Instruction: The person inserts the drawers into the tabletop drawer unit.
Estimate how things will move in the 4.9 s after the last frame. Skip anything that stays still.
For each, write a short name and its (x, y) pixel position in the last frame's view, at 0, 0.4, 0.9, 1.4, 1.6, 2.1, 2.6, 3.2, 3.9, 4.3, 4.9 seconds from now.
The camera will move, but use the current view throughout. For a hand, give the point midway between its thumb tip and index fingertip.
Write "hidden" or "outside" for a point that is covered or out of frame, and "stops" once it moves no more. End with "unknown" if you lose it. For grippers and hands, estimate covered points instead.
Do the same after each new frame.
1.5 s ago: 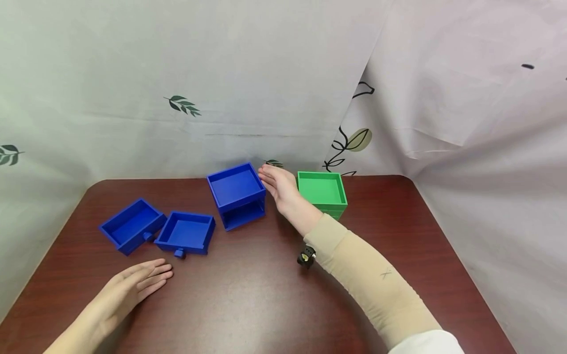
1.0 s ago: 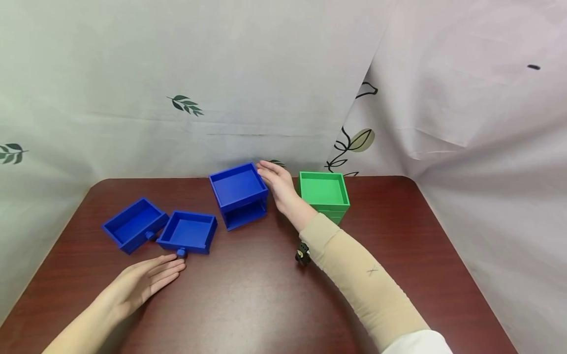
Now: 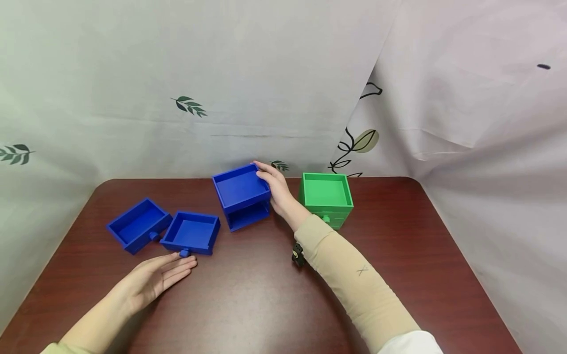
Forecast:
blue drawer with knob: (190, 233) (190, 233) (188, 239) (188, 241) (187, 243) (191, 246) (203, 247) (221, 245) (237, 241) stops
left hand: (172, 257) (174, 259) (174, 260) (174, 263) (174, 267) (177, 273) (190, 275) (209, 271) (229, 267) (233, 263) (234, 263)
right hand: (249, 167) (251, 170) (258, 180) (259, 186) stops

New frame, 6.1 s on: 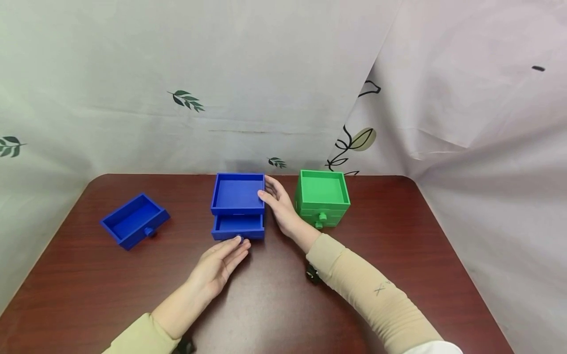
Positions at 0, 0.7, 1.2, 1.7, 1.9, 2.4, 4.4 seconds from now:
left hand: (233, 242) (234, 228) (234, 223) (231, 225) (226, 229) (204, 235) (139, 235)

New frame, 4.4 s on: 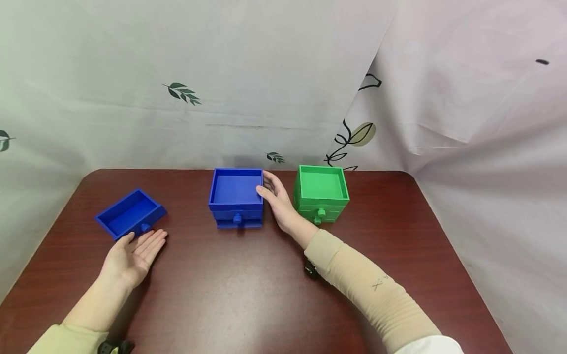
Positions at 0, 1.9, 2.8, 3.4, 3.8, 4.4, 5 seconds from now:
blue drawer with knob: (131, 215) (133, 216) (142, 221) (162, 231) (175, 237) (193, 245) (202, 248)
left hand: (135, 231) (137, 228) (147, 238) (165, 251) (176, 259) (192, 270) (200, 274)

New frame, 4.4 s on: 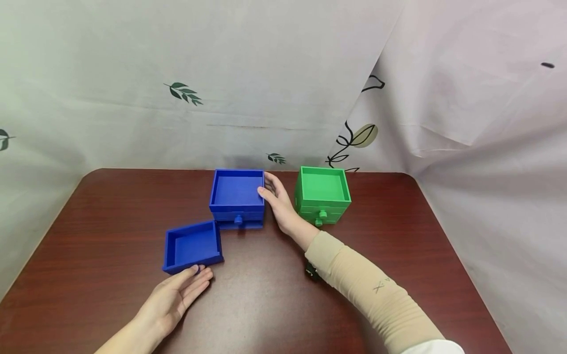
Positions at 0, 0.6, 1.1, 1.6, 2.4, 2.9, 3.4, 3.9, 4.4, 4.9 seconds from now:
blue drawer with knob: (193, 247) (202, 249) (217, 248) (229, 247) (236, 243) (236, 241) (238, 240) (239, 239) (237, 239) (239, 235)
left hand: (192, 271) (200, 276) (216, 275) (228, 272) (236, 267) (235, 264) (240, 262) (240, 261) (237, 262) (240, 253)

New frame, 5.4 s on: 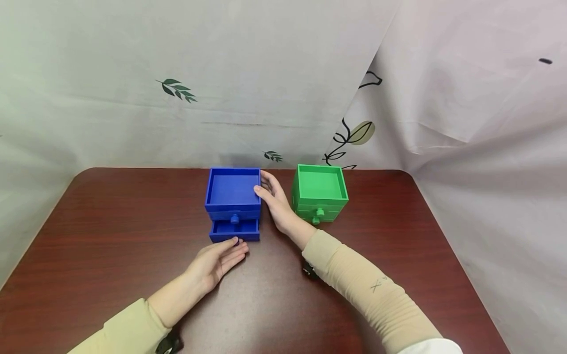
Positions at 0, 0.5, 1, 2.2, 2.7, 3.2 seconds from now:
left hand: (233, 242) (230, 238) (231, 231) (231, 228) (230, 228) (222, 231)

